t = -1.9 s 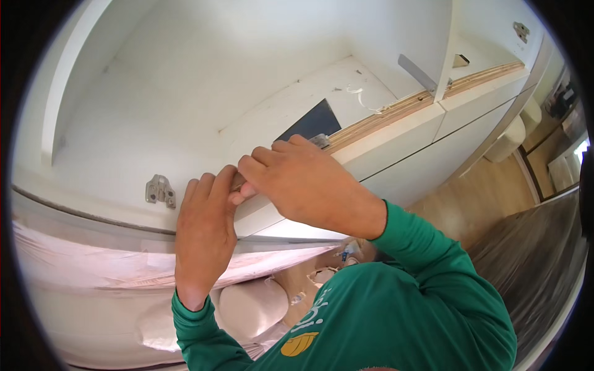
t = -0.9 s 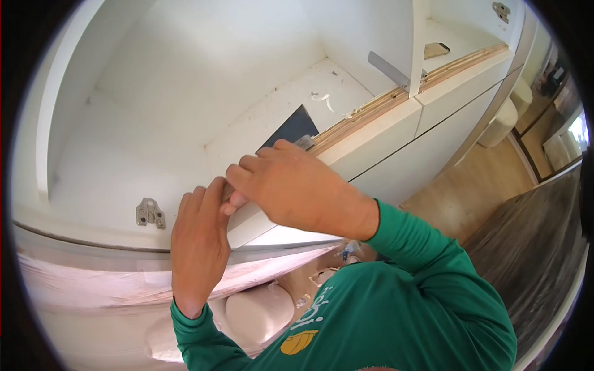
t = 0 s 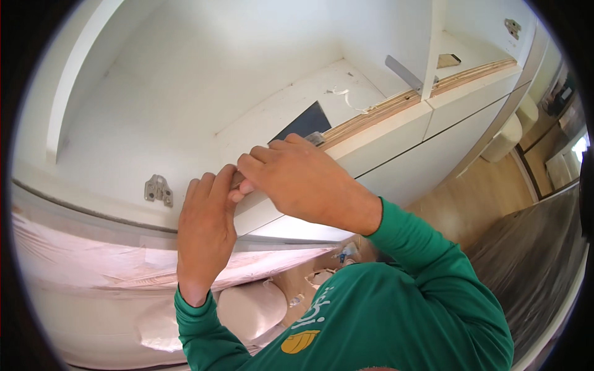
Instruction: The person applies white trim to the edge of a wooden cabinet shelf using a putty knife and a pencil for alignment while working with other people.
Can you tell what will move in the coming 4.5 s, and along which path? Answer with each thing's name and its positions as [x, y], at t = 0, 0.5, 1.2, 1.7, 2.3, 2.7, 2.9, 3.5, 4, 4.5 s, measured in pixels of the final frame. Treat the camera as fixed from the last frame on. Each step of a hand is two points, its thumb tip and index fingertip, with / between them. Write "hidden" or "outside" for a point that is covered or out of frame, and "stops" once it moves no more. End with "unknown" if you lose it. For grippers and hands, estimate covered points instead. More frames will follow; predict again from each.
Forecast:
wooden-handled chisel: [263, 164] [267, 162] [274, 156] [315, 132] [499, 139] [523, 186] [541, 200] [444, 219] [434, 253] hidden
left hand: [229, 192]/[232, 168] [238, 184]/[238, 161] [240, 182]/[243, 157] [278, 159]/[283, 135] [307, 175]/[287, 134] [450, 273]/[463, 234] [440, 226]/[435, 171] [296, 143]/[282, 152] [298, 147]/[286, 153] [309, 141]/[290, 147]
right hand: [255, 181]/[259, 174] [255, 178]/[263, 168] [265, 170]/[269, 161] [313, 148]/[306, 137] [514, 144]/[485, 124] [534, 192]/[515, 173] [554, 204]/[538, 186] [435, 220]/[444, 219] [427, 261]/[432, 255] [428, 259]/[434, 254]

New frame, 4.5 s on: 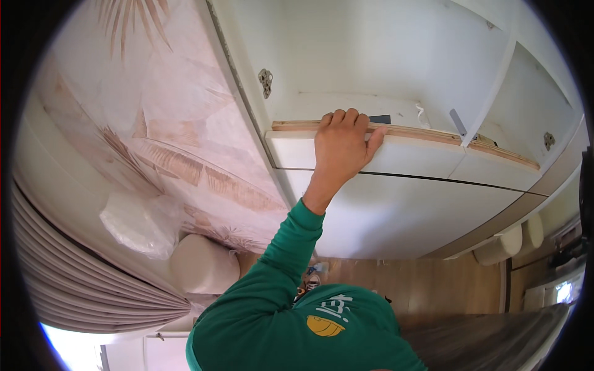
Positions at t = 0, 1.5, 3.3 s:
left hand: [380, 129]/[364, 127] [336, 129]/[323, 122] [440, 129]/[434, 107]
right hand: [390, 307]/[396, 307] [373, 313]/[379, 305] [381, 321]/[382, 328]

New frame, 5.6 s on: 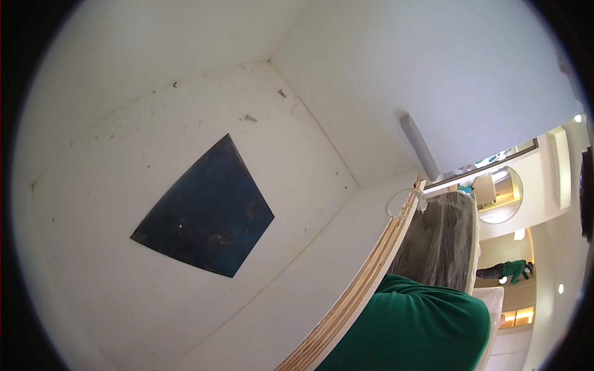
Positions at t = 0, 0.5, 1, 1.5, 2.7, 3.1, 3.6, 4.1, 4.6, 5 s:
wooden-handled chisel: hidden hidden [307, 268] [324, 269] [327, 272] [326, 272] [326, 272] [315, 278] [296, 297] [287, 292]
right hand: [303, 281]/[306, 277] [296, 278]/[300, 274] [302, 276]/[304, 271] [319, 273]/[321, 270] [322, 278]/[324, 275] [322, 278]/[324, 276] [321, 278]/[323, 276] [311, 285]/[313, 283] [291, 302]/[291, 304] [282, 302]/[282, 296]

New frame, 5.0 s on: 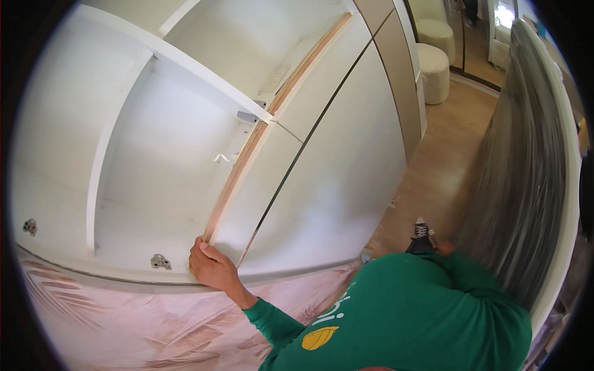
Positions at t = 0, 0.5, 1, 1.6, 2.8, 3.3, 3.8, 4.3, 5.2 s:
wooden-handled chisel: [434, 242] [432, 224] [202, 213] [218, 197] [223, 201] stops
left hand: [201, 244]/[200, 239] [202, 248]/[196, 242] [187, 244]/[170, 226] [202, 218]/[204, 215] [208, 212]/[206, 227] [209, 214]/[208, 227] [204, 211]/[209, 226] stops
right hand: [431, 254]/[433, 248] [427, 224]/[433, 226] [206, 241]/[201, 225] [210, 221]/[213, 203] [215, 222]/[221, 205] stops

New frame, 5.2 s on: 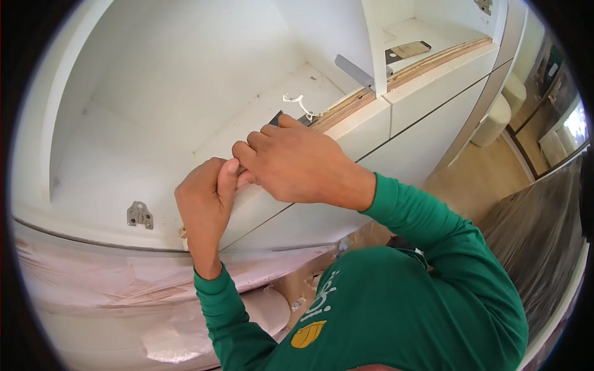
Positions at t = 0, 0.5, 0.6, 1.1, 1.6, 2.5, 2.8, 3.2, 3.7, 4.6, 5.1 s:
wooden-handled chisel: [263, 148] [265, 149] [267, 150] [270, 153] [271, 152] [280, 146] [266, 148] [271, 148] [270, 143] [279, 140] [275, 139]
left hand: [229, 159]/[227, 175] [239, 164]/[229, 183] [240, 163]/[230, 181] [243, 160]/[231, 176] [242, 160]/[233, 175] [251, 161]/[238, 170] [244, 167]/[228, 180] [247, 159]/[235, 172] [245, 154]/[232, 177] [254, 150]/[240, 165] [252, 149]/[237, 171]
right hand: [242, 182]/[256, 160] [249, 183]/[259, 162] [251, 181]/[261, 160] [251, 177]/[262, 159] [251, 179]/[264, 159] [258, 175]/[269, 155] [253, 180]/[260, 161] [254, 177]/[267, 155] [255, 171]/[268, 153] [260, 168]/[273, 148] [260, 166]/[273, 149]

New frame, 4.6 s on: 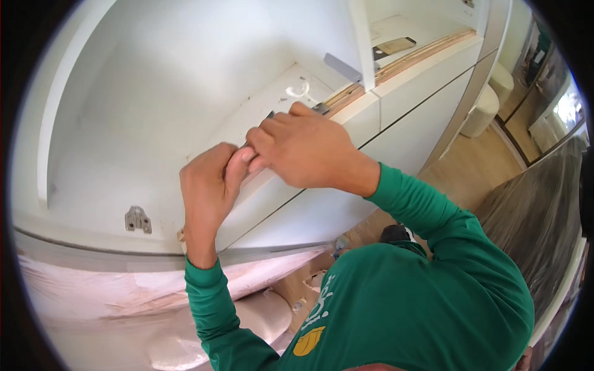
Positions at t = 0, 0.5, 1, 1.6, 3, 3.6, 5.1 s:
right hand: [254, 165]/[266, 146] [254, 164]/[266, 147] [258, 167]/[268, 146] [253, 162]/[267, 142] [258, 164]/[273, 143] [260, 162]/[275, 140] [263, 159]/[279, 139]

